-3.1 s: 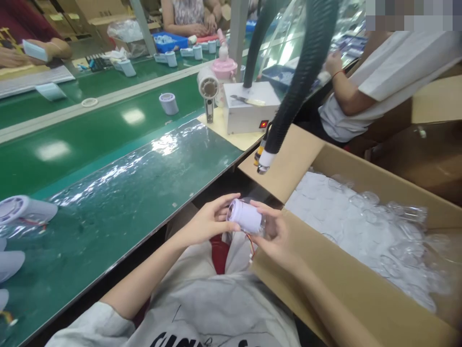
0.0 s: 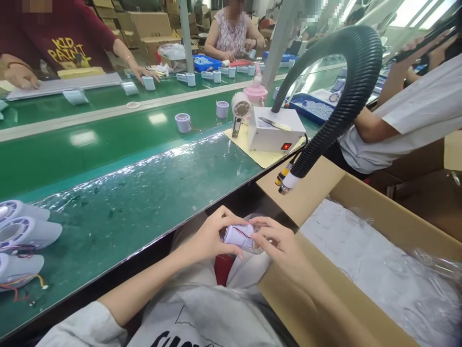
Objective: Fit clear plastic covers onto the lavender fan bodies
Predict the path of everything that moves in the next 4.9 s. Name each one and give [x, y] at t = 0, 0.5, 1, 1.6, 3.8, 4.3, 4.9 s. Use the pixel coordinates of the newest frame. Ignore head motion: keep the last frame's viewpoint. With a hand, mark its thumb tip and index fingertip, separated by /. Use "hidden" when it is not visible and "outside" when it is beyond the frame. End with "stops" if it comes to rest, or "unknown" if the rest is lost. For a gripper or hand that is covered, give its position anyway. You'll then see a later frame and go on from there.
lavender fan body: [238, 236] [243, 241] [246, 250] [248, 251] hidden [166, 122] [166, 122]
lavender fan body: hidden hidden hidden [80, 200] [80, 200] [80, 200] [181, 202]
clear plastic cover: [252, 240] [260, 243] [256, 251] [252, 253] hidden [166, 124] [166, 124]
left hand: [247, 261]/[249, 225] [245, 259]/[248, 223] [244, 278]/[253, 229] [242, 280]/[254, 230] unknown
right hand: [252, 234]/[254, 254] [254, 258]/[249, 237] [258, 260]/[254, 237] [266, 242]/[258, 241] unknown

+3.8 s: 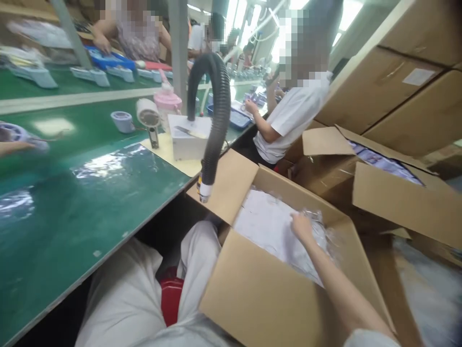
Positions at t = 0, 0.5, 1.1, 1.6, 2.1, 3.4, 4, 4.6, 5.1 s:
lavender fan body: [10, 133] [10, 133] [92, 258] [170, 293] [182, 278] [181, 285] [179, 292] [180, 296] [180, 297]
clear plastic cover: hidden hidden [216, 243] [194, 257] [194, 277] [188, 284] [186, 292] [184, 297] [186, 297]

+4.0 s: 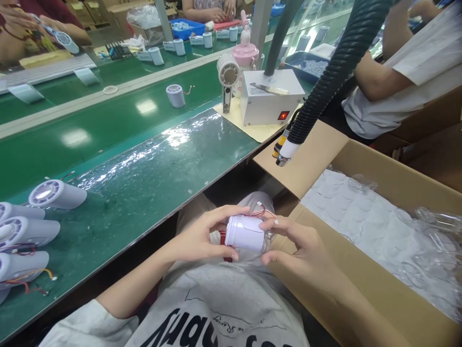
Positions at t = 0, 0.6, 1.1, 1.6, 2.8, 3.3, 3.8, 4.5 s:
lavender fan body: [245, 233] [246, 236] [246, 238] [243, 230] hidden [147, 108] stops
lavender fan body: [58, 195] [58, 195] [58, 195] [58, 195] hidden outside [167, 204] [234, 224]
clear plastic cover: [254, 235] [251, 238] [252, 239] [249, 231] hidden [148, 111] stops
clear plastic cover: hidden hidden hidden hidden hidden hidden [266, 224] [249, 226]
left hand: [240, 262]/[252, 210] [238, 264]/[252, 216] [239, 266]/[252, 221] [240, 250]/[244, 212] unknown
right hand: [258, 256]/[260, 231] [266, 229]/[256, 224] [258, 213]/[251, 244] [255, 253]/[255, 216] unknown

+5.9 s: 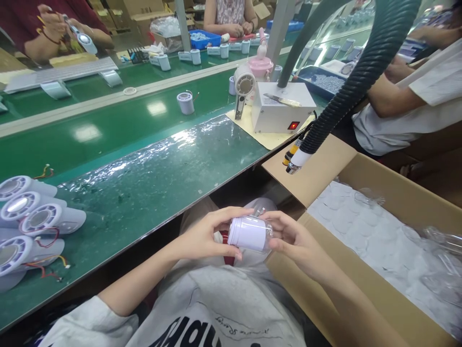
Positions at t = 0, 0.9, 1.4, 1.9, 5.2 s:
lavender fan body: [247, 233] [248, 235] [247, 231] [276, 185] [186, 103]
lavender fan body: [30, 254] [30, 254] [30, 254] hidden [201, 244]
clear plastic cover: [256, 235] [255, 236] [253, 233] [280, 188] [187, 105]
left hand: [245, 262]/[255, 212] [243, 262]/[256, 215] [245, 248]/[251, 211] [286, 186]/[287, 169] [196, 222]/[205, 228]
right hand: [265, 238]/[259, 220] [263, 214]/[249, 243] [260, 252]/[257, 213] [284, 196]/[292, 184] [249, 248]/[234, 234]

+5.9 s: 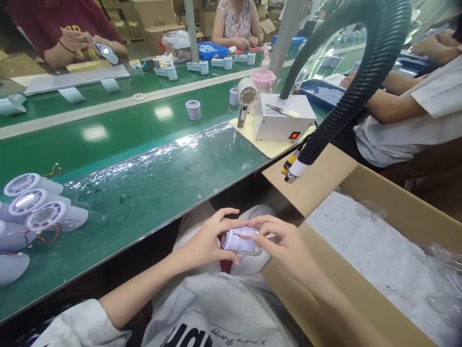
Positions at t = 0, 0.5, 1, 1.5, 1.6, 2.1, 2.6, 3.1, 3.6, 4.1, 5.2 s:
lavender fan body: [240, 240] [240, 241] [243, 244] [244, 246] [245, 246] [245, 250] [244, 245] [248, 252] [264, 220] [270, 197] [275, 197]
clear plastic cover: [252, 243] [250, 244] [254, 245] [251, 247] [252, 247] [252, 251] [251, 247] [253, 253] [269, 222] [274, 201] [279, 199]
left hand: [243, 264]/[250, 225] [241, 266]/[245, 223] [241, 272]/[249, 224] [240, 273]/[250, 225] [239, 273]/[251, 225] [238, 277]/[253, 228] [242, 262]/[247, 226] [238, 276]/[249, 226] [252, 230]/[261, 201] [275, 197]/[273, 190] [268, 209]/[278, 186]
right hand: [250, 232]/[258, 249] [252, 261]/[249, 237] [256, 259]/[254, 233] [262, 240]/[254, 234] [261, 236]/[254, 238] [264, 227]/[251, 256] [266, 263]/[249, 226] [259, 277]/[252, 236] [270, 234]/[266, 209] [272, 211]/[279, 196] [276, 211]/[281, 205]

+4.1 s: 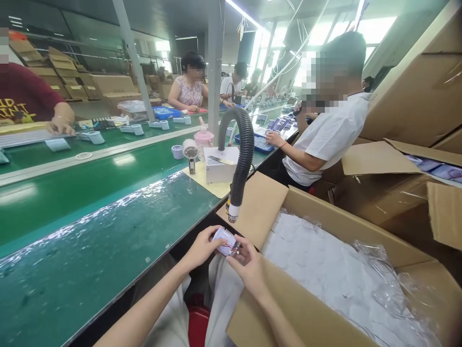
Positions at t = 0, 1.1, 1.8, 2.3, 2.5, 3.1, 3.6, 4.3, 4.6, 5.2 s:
lavender fan body: [224, 241] [226, 241] [228, 259] [225, 274] [223, 285] [220, 303] [219, 313] [215, 321] [210, 309] [215, 257]
clear plastic cover: [229, 244] [229, 243] [232, 261] [228, 275] [227, 286] [223, 302] [222, 312] [219, 322] [214, 311] [218, 261]
left hand: [228, 240]/[228, 231] [218, 258]/[225, 230] [220, 278]/[229, 239] [218, 293]/[225, 249] [216, 299]/[224, 263] [212, 343]/[220, 276] outside/[216, 276] outside/[215, 283] [209, 334]/[220, 284] [217, 248]/[216, 244]
right hand: [227, 256]/[233, 238] [231, 255]/[234, 247] [237, 270]/[233, 246] [236, 273]/[226, 258] [238, 283]/[224, 267] [233, 322]/[228, 275] [227, 328]/[224, 300] outside/[225, 300] [219, 327]/[225, 268] [213, 269]/[222, 252]

